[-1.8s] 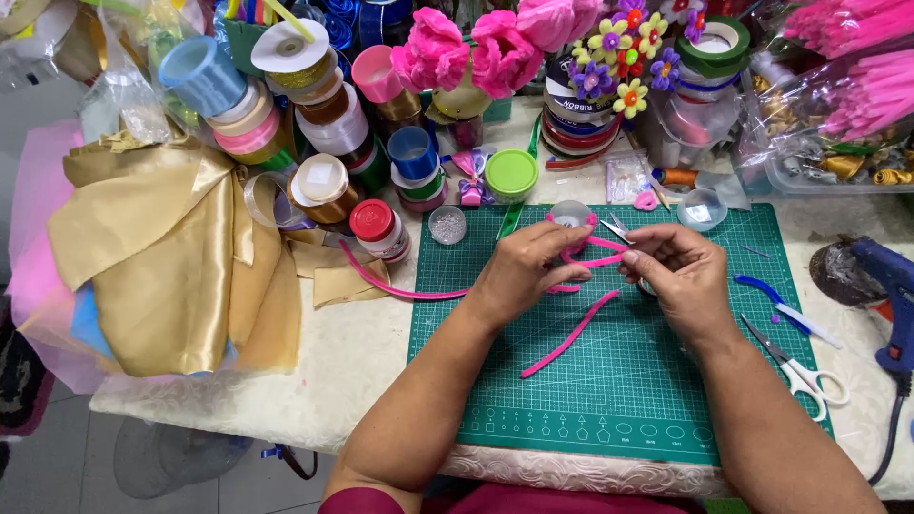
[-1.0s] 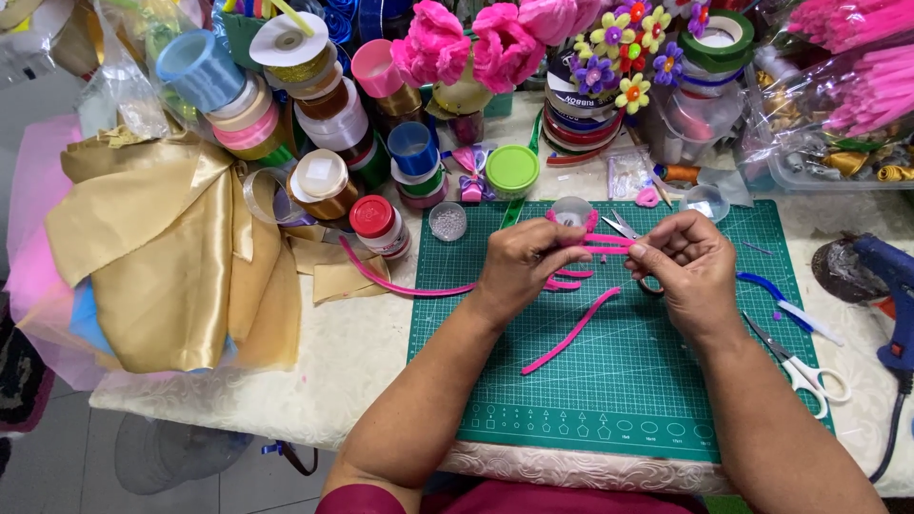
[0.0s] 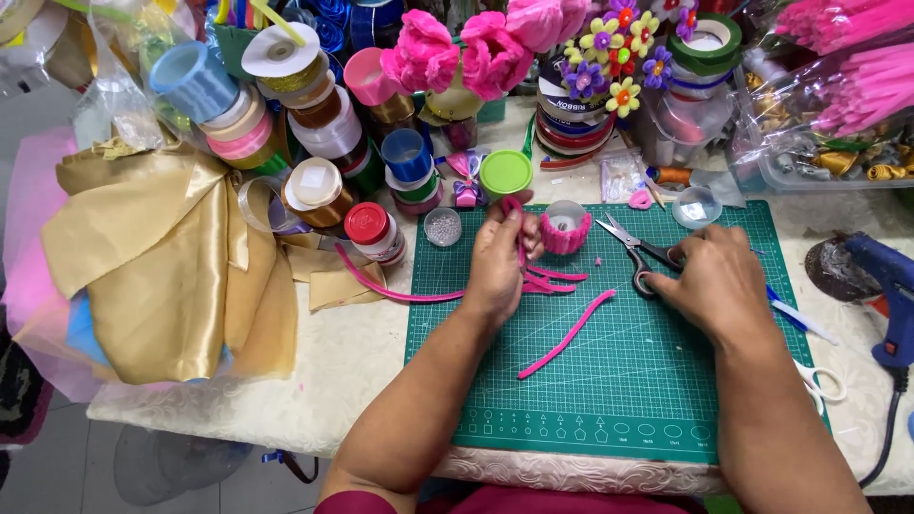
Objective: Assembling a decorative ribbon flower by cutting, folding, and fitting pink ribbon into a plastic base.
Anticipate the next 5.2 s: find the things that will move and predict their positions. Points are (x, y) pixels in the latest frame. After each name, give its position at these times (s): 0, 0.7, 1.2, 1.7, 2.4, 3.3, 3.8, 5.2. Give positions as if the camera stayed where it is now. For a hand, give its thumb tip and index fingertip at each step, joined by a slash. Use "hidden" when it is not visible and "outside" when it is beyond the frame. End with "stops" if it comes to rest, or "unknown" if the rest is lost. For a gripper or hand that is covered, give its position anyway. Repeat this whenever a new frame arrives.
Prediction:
black and orange scissors: (636, 248) (637, 231) (589, 274) (597, 258) (635, 230) (645, 234) stops
long pink pipe cleaner: (514, 221) (536, 210) (548, 215) (579, 234) (555, 275) hidden hidden hidden
long pink pipe cleaner: (568, 338) (568, 338) (568, 338) (568, 338) (568, 338) (572, 298) (591, 275) (584, 263)
left hand: (517, 210)/(532, 194) (538, 215)/(558, 207) (550, 220)/(567, 211) (581, 242)/(595, 231) (555, 283)/(553, 282) (575, 291)/(576, 288) (588, 288)/(597, 274) (580, 263)/(593, 237)
right hand: (642, 278)/(676, 256) (638, 259)/(651, 250) (595, 302)/(584, 317) (616, 277)/(582, 306) (635, 266)/(661, 264) (621, 267)/(605, 249) (625, 240)/(621, 236) (621, 251)/(625, 231)

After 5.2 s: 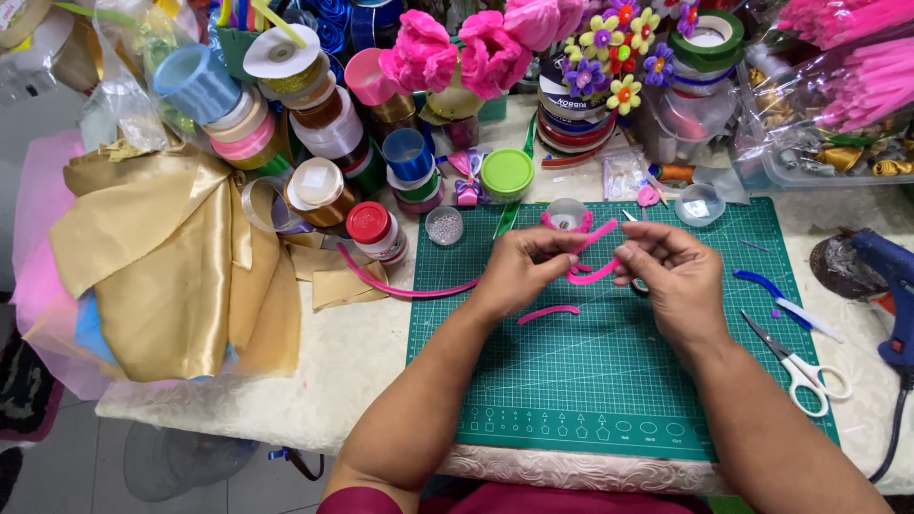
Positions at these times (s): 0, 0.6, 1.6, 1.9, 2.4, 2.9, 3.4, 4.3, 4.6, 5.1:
black and orange scissors: (634, 221) (634, 221) (634, 221) (634, 221) (651, 245) (658, 225) (544, 292) (577, 255) (578, 253) (662, 235)
long pink pipe cleaner: (583, 261) (595, 264) (565, 249) (548, 244) (502, 211) (513, 218) (525, 219) (568, 231) (568, 231) hidden
left hand: (580, 261)/(593, 235) (578, 268)/(596, 249) (552, 228)/(584, 227) (543, 225)/(562, 235) (488, 189)/(511, 223) (492, 199)/(527, 235) (496, 207)/(539, 247) (566, 233)/(579, 255) (565, 236)/(574, 252) (594, 260)/(597, 245)
right hand: (621, 249)/(625, 229) (624, 243)/(624, 230) (562, 282)/(561, 279) (542, 285)/(538, 282) (647, 274)/(687, 278) (665, 244)/(688, 233) (562, 325)/(553, 330) (611, 277)/(574, 305) (601, 274)/(586, 309) (661, 268)/(702, 231)

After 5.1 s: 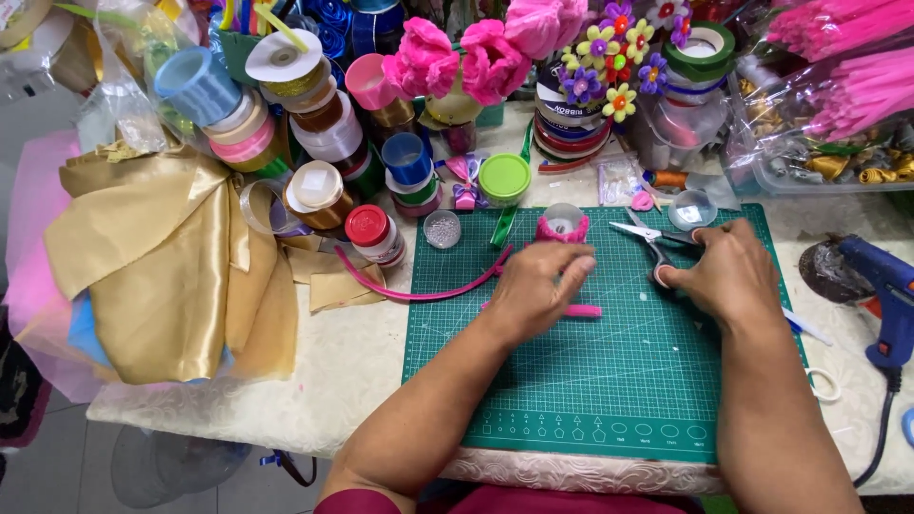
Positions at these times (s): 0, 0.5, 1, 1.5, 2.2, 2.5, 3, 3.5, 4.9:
black and orange scissors: (657, 240) (676, 251) stops
clear plastic cup with pink strips: (563, 226) (572, 225) (543, 198) (551, 221) (559, 228) (561, 228) (556, 227) (562, 228) (565, 230)
short pink pipe cleaner piece: hidden hidden (604, 232) (556, 216) (549, 232) (548, 234) (553, 237) (552, 237) (564, 258)
left hand: (590, 264)/(593, 249) (596, 248)/(580, 231) (533, 186)/(536, 186) (546, 226)/(540, 228) (561, 242)/(555, 236) (564, 243)/(556, 237) (546, 230)/(545, 238) (547, 228)/(551, 235) (571, 257)/(568, 250)
right hand: (655, 272)/(695, 237) (607, 287)/(602, 280) (604, 248)/(612, 239) (582, 227)/(574, 220) (593, 244)/(571, 236) (595, 247)/(571, 238) (589, 246)/(587, 234) (589, 243)/(583, 241) (593, 245)/(587, 245)

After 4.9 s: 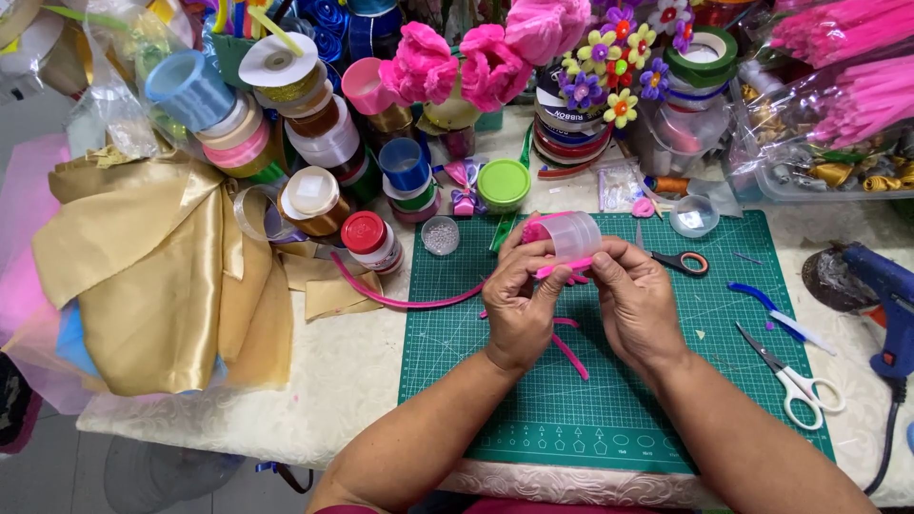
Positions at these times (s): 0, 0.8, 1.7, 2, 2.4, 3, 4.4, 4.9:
clear plastic cup with pink strips: (566, 240) (598, 224) (583, 229) (576, 234) (577, 229) (570, 233) (552, 240) (557, 244)
short pink pipe cleaner piece: (564, 267) (584, 243) (570, 255) (574, 255) (571, 254) (570, 251) hidden hidden
left hand: (572, 267)/(569, 260) (572, 272)/(571, 242) (549, 243)/(549, 237) (557, 246)/(550, 238) (554, 244)/(556, 235) (562, 247)/(558, 246) (563, 260)/(553, 243) (568, 264)/(559, 246)
right hand: (594, 254)/(587, 253) (616, 242)/(613, 253) (596, 255)/(598, 262) (598, 248)/(596, 256) (595, 248)/(595, 256) (589, 247)/(587, 253) (590, 251)/(579, 247) (588, 254)/(569, 250)

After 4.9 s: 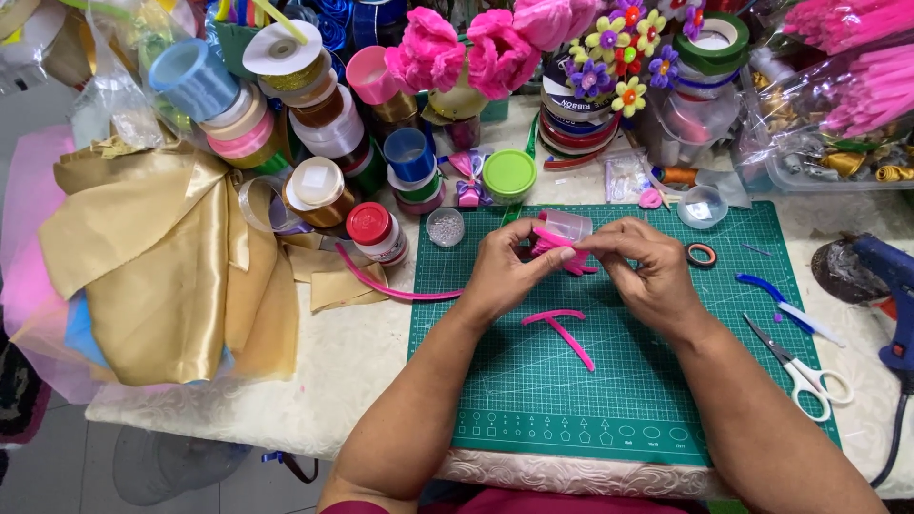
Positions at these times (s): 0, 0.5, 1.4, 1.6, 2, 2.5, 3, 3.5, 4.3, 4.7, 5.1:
clear plastic cup with pink strips: (564, 236) (566, 239) (576, 222) (574, 222) (579, 227) (583, 218) (585, 223) (585, 219) (533, 204) (508, 194) (574, 238)
short pink pipe cleaner piece: (556, 240) (563, 241) (577, 242) (573, 241) (575, 245) (582, 239) (581, 244) (581, 240) hidden hidden hidden
short curved pink pipe cleaner piece: (553, 314) (553, 314) (553, 314) (553, 314) (553, 314) (553, 314) (553, 314) (553, 314) (553, 314) (539, 277) (574, 228)
left hand: (576, 256)/(566, 238) (559, 233)/(563, 237) (578, 239)/(577, 234) (575, 241)/(574, 234) (574, 243)/(578, 236) (554, 231)/(563, 232) (556, 229)/(550, 226) (555, 234)/(564, 231) (518, 210)/(521, 219) (492, 194)/(499, 201) (563, 233)/(566, 231)
right hand: (596, 245)/(577, 241) (596, 246)/(593, 234) (613, 225)/(609, 221) (608, 235)/(601, 224) (605, 237)/(600, 240) (606, 233)/(599, 237) (609, 236)/(601, 241) (611, 231)/(607, 237) (564, 271)/(563, 264) (565, 280)/(565, 279) (599, 235)/(597, 235)

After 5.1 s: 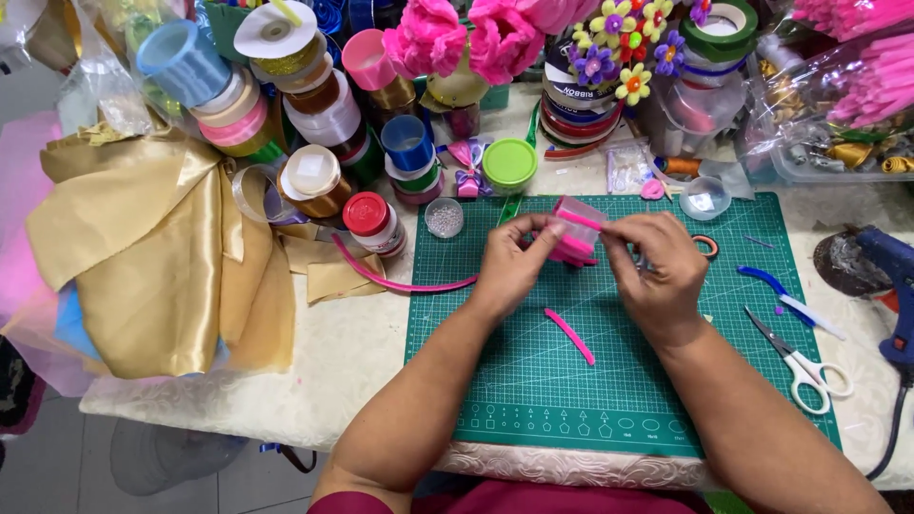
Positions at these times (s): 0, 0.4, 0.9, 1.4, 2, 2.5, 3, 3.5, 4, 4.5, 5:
clear plastic cup with pink strips: (576, 230) (578, 223) (569, 219) (569, 220) (582, 217) (586, 208) (588, 209) (593, 210) (587, 211) (589, 213) (520, 175)
short curved pink pipe cleaner piece: (580, 220) (565, 227) (563, 229) (564, 232) (578, 233) (587, 236) (583, 237) (584, 237) (581, 238) (580, 239) hidden
left hand: (564, 224)/(568, 223) (573, 234)/(572, 226) (567, 222)/(569, 219) (560, 226)/(562, 222) (571, 227)/(577, 222) (585, 236)/(587, 232) (580, 234)/(587, 230) (565, 226)/(549, 223) (576, 236)/(561, 227) (574, 231)/(568, 228) (504, 188)/(499, 190)
right hand: (602, 227)/(599, 227) (594, 239)/(587, 237) (598, 230)/(592, 224) (600, 228)/(592, 227) (609, 225)/(616, 225) (623, 223)/(611, 214) (609, 233)/(606, 230) (610, 232)/(606, 241) (607, 229)/(602, 236) (588, 237)/(599, 243) (566, 262)/(566, 260)

